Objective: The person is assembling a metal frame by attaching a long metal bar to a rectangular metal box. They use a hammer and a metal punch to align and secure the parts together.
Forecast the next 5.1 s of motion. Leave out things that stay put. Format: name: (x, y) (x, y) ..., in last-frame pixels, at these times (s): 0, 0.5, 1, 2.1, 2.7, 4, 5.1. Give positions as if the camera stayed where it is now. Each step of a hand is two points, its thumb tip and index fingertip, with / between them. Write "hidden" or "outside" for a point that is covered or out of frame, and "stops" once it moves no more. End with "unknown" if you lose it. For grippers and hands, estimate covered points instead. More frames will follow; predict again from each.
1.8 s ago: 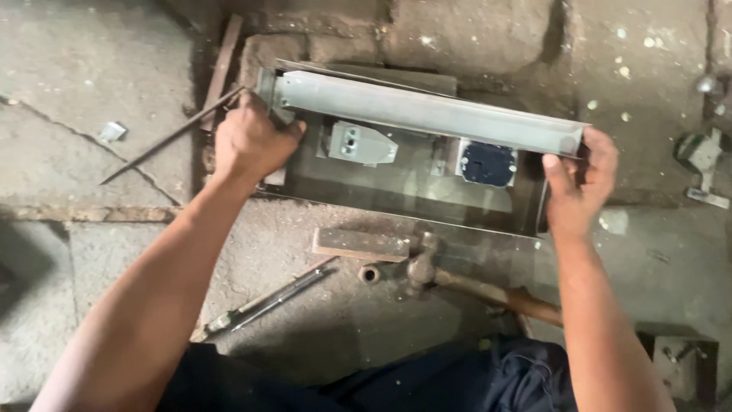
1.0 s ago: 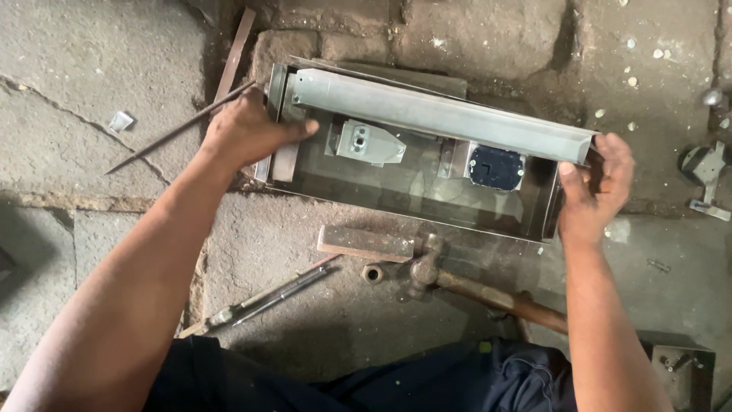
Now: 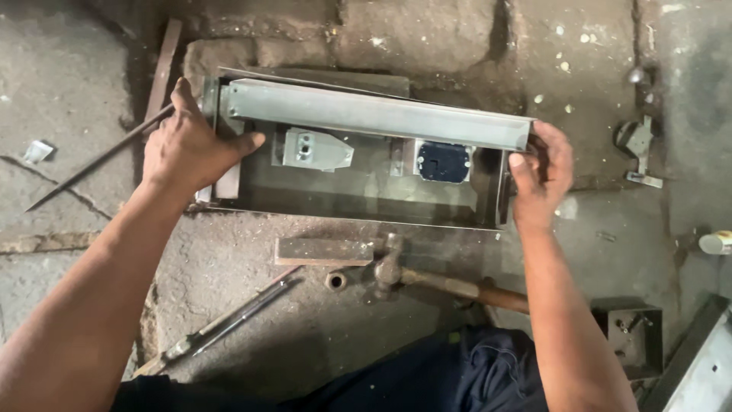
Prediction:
rectangular open metal box: (360, 156) (358, 155) (362, 155) (353, 158) (360, 153) (369, 153) (454, 87)
long metal bar with angle bracket: (380, 114) (375, 113) (382, 112) (376, 114) (382, 112) (424, 112) outside
left hand: (263, 142)/(170, 75) (244, 147)/(180, 84) (255, 140)/(177, 56) (247, 136)/(159, 78) (181, 112)/(189, 123) (247, 126)/(226, 123) (348, 51)/(342, 52)
right hand: (516, 157)/(542, 129) (507, 148)/(523, 134) (511, 155)/(539, 128) (525, 162)/(561, 133) (396, 141)/(395, 126) (369, 127)/(371, 128) outside

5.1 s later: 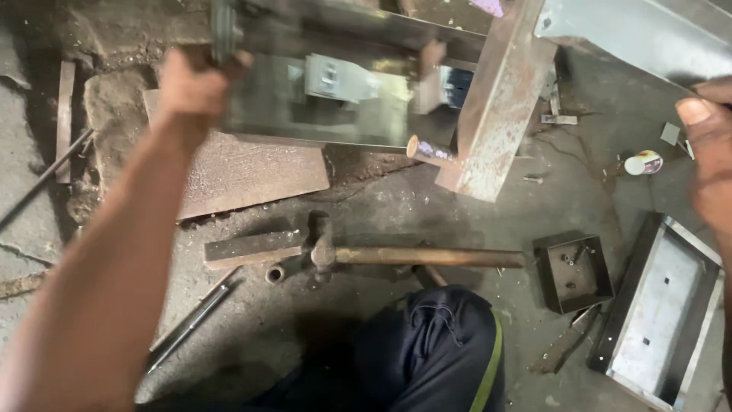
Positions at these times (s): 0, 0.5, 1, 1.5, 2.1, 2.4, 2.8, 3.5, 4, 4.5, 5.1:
rectangular open metal box: (360, 80) (491, 132) (501, 154) stops
long metal bar with angle bracket: (652, 40) (610, 84) (451, 147) (305, 129) (160, 167) (149, 175) (121, 198) (151, 209) (194, 173) (208, 175) (239, 148)
small rectangular steel block: (254, 248) (254, 248) (254, 248) (254, 248) (257, 230) (259, 191) (234, 218) stops
left hand: (251, 65)/(248, 66) (380, 132)/(363, 134) (353, 160)/(342, 152) (246, 179)/(255, 153) (159, 162)/(156, 138) unknown
right hand: (686, 110)/(687, 107) (644, 147)/(645, 144) (406, 196)/(403, 198) (322, 192)/(327, 161) (280, 236)/(279, 203) (276, 197)/(270, 163) (396, 236)/(404, 212) (344, 264)/(342, 248) (311, 267)/(305, 253) (276, 271)/(262, 266) (259, 293)/(233, 301)

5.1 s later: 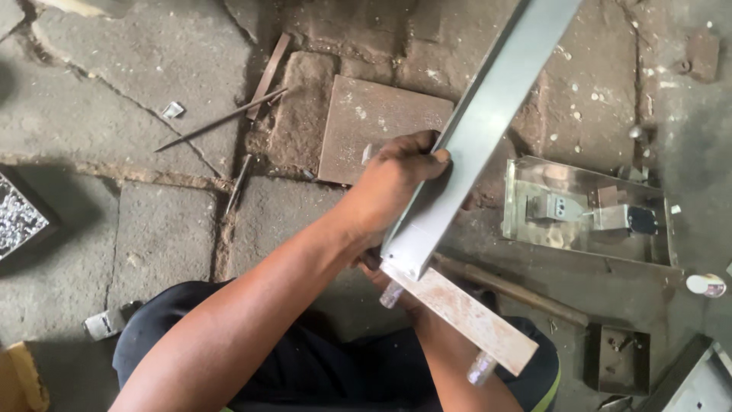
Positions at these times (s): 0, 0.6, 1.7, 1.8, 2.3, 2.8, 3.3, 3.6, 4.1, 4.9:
long metal bar with angle bracket: (480, 120) (477, 151) (471, 156) (470, 153) (479, 147) (466, 132) (470, 128) (469, 133) (465, 147) (462, 150)
left hand: (444, 154)/(463, 161) (445, 165)/(467, 171) (445, 163)/(468, 166) (445, 162)/(468, 167) (444, 165)/(469, 167) (439, 146)/(453, 146) (442, 149)/(455, 159) (442, 153)/(457, 158) (443, 156)/(458, 147) (440, 158)/(452, 154)
right hand: (397, 238)/(374, 238) (418, 224)/(395, 209) (416, 239)/(395, 202) (414, 246)/(392, 205) (414, 196)/(393, 203) (416, 228)/(400, 221) (423, 222)/(399, 220) (421, 222)/(403, 221) unknown

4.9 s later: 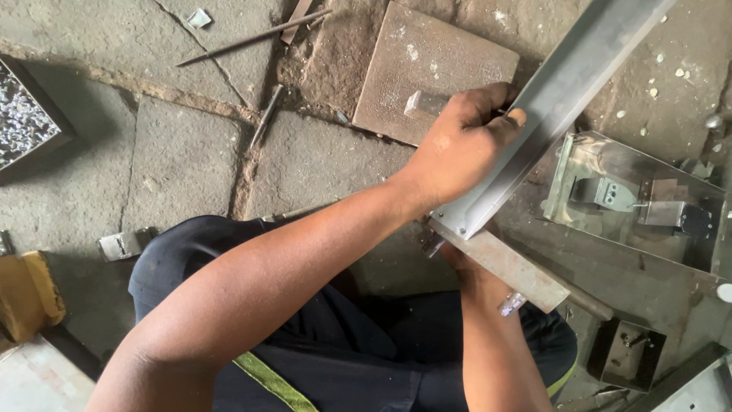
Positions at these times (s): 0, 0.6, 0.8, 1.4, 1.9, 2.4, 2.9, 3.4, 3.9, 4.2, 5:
long metal bar with angle bracket: (547, 109) (539, 111) (533, 108) (532, 111) (531, 112) (525, 107) (524, 113) (529, 112) (515, 105) (503, 80) (497, 64)
left hand: (519, 114)/(529, 113) (513, 116)/(513, 125) (509, 118)/(516, 118) (506, 119)/(514, 119) (504, 118)/(514, 117) (505, 114)/(511, 114) (499, 124)/(508, 127) (503, 125)/(516, 119) (502, 112)/(512, 112) (487, 96)/(504, 105) (509, 88)/(507, 108)

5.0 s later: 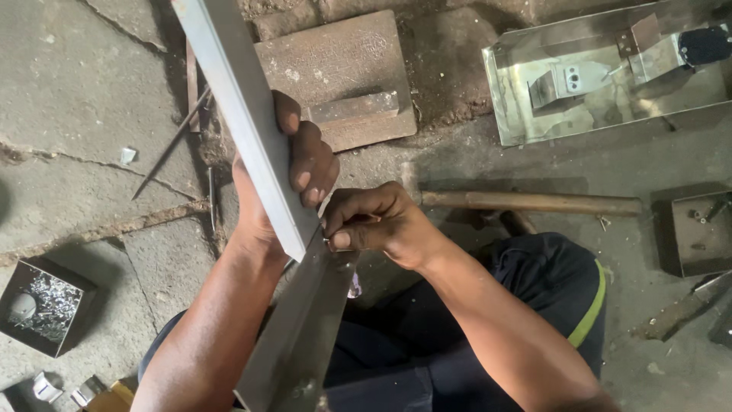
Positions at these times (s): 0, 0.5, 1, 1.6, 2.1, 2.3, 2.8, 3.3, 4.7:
long metal bar with angle bracket: (240, 103) (274, 113) (277, 121) (277, 129) (304, 123) (320, 118) (321, 123) (328, 119) (344, 121)
left hand: (275, 111)/(294, 126) (291, 117)/(313, 135) (292, 118)/(311, 137) (289, 115)/(309, 135) (287, 109)/(315, 120) (312, 117)/(328, 135) (308, 117)/(316, 133) (314, 109)/(325, 121) (326, 114)/(324, 117)
right hand: (336, 242)/(332, 235) (343, 244)/(337, 236) (339, 241)/(335, 234) (341, 237)/(333, 230) (343, 234)/(336, 231) (351, 224)/(349, 218) (384, 196)/(377, 171) (397, 172)/(392, 147) (391, 178)/(382, 160)

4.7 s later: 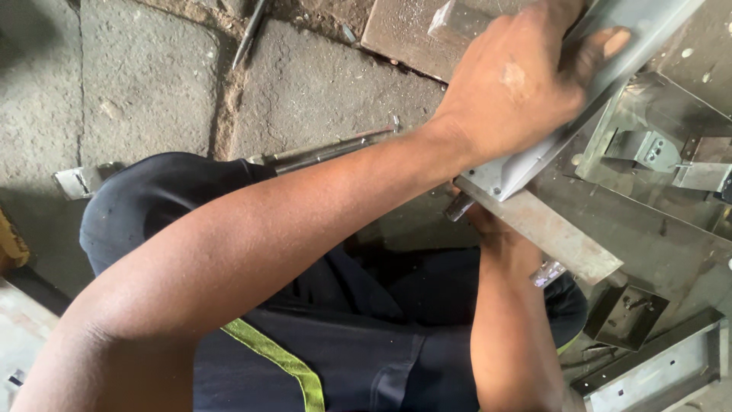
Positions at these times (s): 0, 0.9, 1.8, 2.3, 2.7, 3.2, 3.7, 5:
long metal bar with angle bracket: (606, 63) (614, 55) (608, 50) (613, 47) (617, 49) (620, 66) (562, 140) (558, 91)
left hand: (604, 43)/(570, 42) (614, 29)/(598, 18) (605, 28)/(598, 7) (608, 24)/(600, 1) (615, 29)/outside (615, 43)/(619, 5) (618, 32)/outside (559, 6)/(548, 37)
right hand: (507, 143)/(499, 120) (508, 137)/(495, 117) (519, 128)/(500, 111) (521, 130)/(499, 113) (527, 129)/(503, 114) (540, 124)/(513, 109) (547, 125)/(517, 112) (517, 183)/(493, 137)

